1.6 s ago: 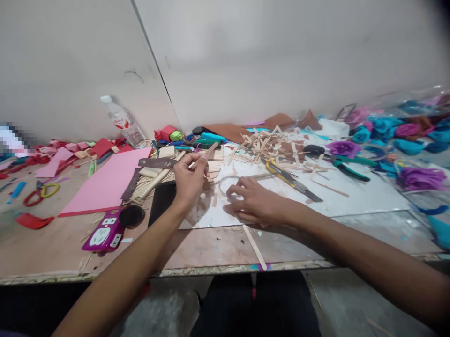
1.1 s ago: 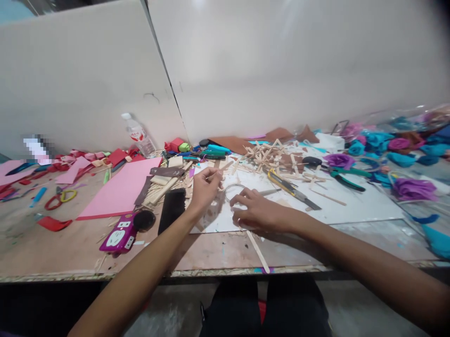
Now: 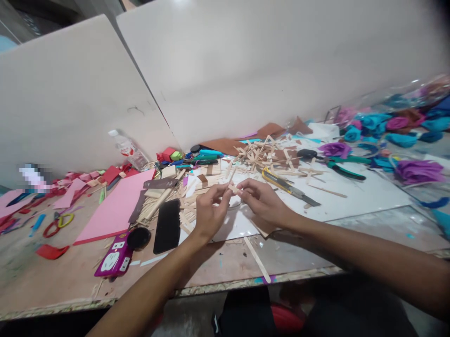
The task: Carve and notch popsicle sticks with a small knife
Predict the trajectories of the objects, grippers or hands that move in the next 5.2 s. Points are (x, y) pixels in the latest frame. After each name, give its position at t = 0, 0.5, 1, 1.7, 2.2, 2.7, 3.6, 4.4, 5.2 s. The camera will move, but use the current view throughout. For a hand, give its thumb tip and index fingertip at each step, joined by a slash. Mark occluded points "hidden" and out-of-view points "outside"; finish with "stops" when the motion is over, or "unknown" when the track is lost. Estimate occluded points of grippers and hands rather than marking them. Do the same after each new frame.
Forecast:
notched wooden popsicle stick: (230, 180) (231, 181) (234, 179) (236, 181) (237, 183) (236, 184) (226, 180) (240, 188) (245, 188)
left hand: (233, 192)/(232, 187) (233, 198)/(235, 191) (235, 191)/(234, 184) (238, 195)/(237, 187) (239, 197)/(238, 190) (243, 198)/(237, 195) (239, 191)/(230, 188) (249, 201)/(241, 198) (250, 201)/(242, 200)
right hand: (237, 191)/(236, 193) (239, 190)/(242, 195) (239, 186)/(244, 192) (245, 190)/(242, 193) (243, 194)/(244, 196) (243, 193)/(244, 196) (249, 185)/(241, 184) (245, 184)/(242, 186) (246, 181)/(251, 188)

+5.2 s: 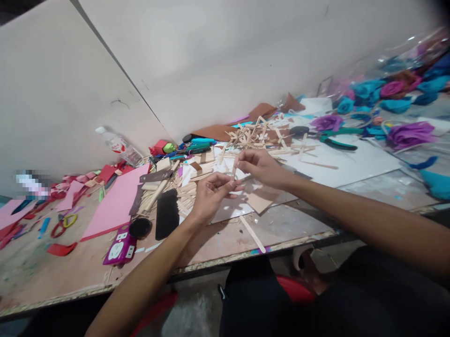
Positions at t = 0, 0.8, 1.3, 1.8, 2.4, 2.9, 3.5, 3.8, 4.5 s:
notched wooden popsicle stick: (234, 170) (233, 176) (233, 177) (232, 178) (232, 177) (222, 172) (220, 166) (220, 165) (225, 168)
left hand: (239, 181)/(233, 183) (237, 180)/(233, 184) (236, 179)/(234, 184) (235, 182)/(234, 183) (236, 182)/(233, 187) (226, 176)/(223, 179) (226, 173)/(221, 176) (226, 174)/(223, 176) (230, 179)/(228, 174)
right hand: (235, 164)/(240, 169) (232, 176)/(237, 180) (234, 180)/(236, 181) (236, 180)/(234, 178) (235, 177)/(229, 173) (255, 180)/(258, 177) (239, 173)/(228, 173) (237, 175)/(228, 177) (238, 177)/(230, 180)

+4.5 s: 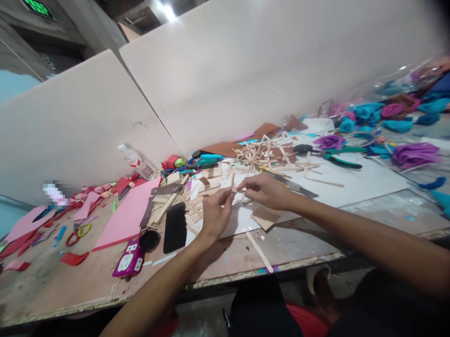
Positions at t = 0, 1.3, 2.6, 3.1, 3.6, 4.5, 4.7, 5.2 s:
left hand: (237, 195)/(236, 190) (239, 192)/(233, 197) (243, 193)/(239, 196) (243, 195)/(240, 200) (241, 192)/(244, 194) stops

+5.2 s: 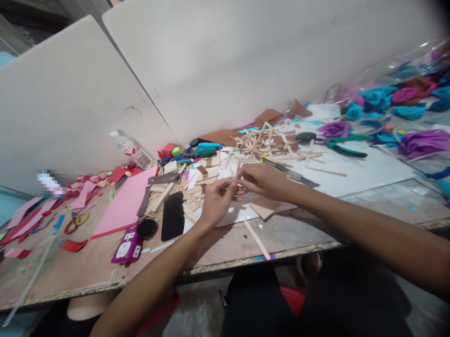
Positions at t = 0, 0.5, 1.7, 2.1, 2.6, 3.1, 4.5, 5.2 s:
notched wooden popsicle stick: (237, 173) (240, 176) (227, 170) (229, 171) (236, 177) (234, 174) (224, 168) (226, 171)
left hand: (242, 183)/(243, 186) (241, 183)/(240, 186) (230, 177)/(226, 176) (232, 177)/(228, 179) (237, 185)/(235, 186) (236, 183)/(233, 184) (228, 180)/(225, 175) (226, 178)/(224, 174)
right hand: (239, 182)/(239, 182) (238, 182)/(240, 183) (245, 170)/(248, 175) (241, 177)/(245, 182) (237, 181)/(239, 186) (237, 179)/(238, 183) (235, 181)/(242, 188) (239, 183)/(242, 185)

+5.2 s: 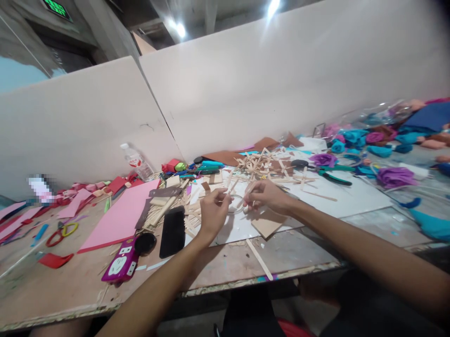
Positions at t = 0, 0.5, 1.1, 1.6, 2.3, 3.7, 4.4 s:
notched wooden popsicle stick: (231, 188) (236, 193) (227, 187) (236, 194) (236, 194) (195, 173) (198, 187)
left hand: (231, 195)/(230, 191) (234, 195)/(231, 198) (221, 189)/(220, 192) (231, 197)/(231, 197) (233, 199)/(235, 200) (194, 177)/(193, 176) (206, 181)/(204, 182)
right hand: (245, 200)/(246, 203) (248, 179)/(247, 182) (248, 191)/(245, 180) (247, 191)/(241, 181) (247, 195)/(241, 195) (214, 204)/(214, 206) (235, 188)/(237, 194)

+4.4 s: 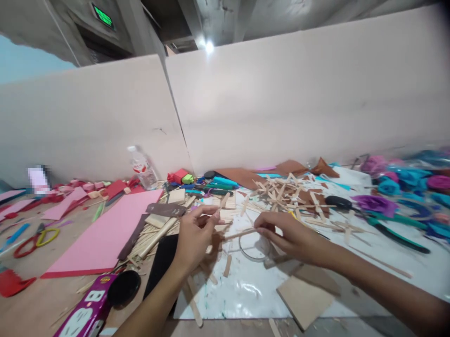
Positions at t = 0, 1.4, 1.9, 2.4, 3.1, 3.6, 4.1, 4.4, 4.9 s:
notched wooden popsicle stick: (210, 215) (311, 292) (309, 291) (310, 299) (310, 299) (310, 299) (310, 299) (310, 299) hidden
plain wooden popsicle stick: (238, 234) (278, 268) (278, 268) (278, 268) (278, 268) (278, 268) (278, 268) (278, 268) hidden
small metal-handled carving knife: (276, 260) (286, 255) (282, 243) (283, 235) (281, 245) (283, 235) (284, 239) (287, 242) (287, 242)
left hand: (222, 212)/(218, 210) outside/(318, 322) outside/(321, 327) (268, 267)/(274, 253) (185, 251)/(178, 239) (167, 231)/(159, 221) (165, 237)/(163, 226) (165, 235)/(164, 225) (153, 239)/(157, 225)
right hand: (260, 229)/(261, 237) (313, 259)/(305, 258) (306, 249)/(296, 248) (306, 246)/(295, 240) (305, 258)/(291, 250) (305, 246)/(295, 240) (306, 249)/(295, 242) (300, 245)/(293, 233) (168, 292)/(162, 240)

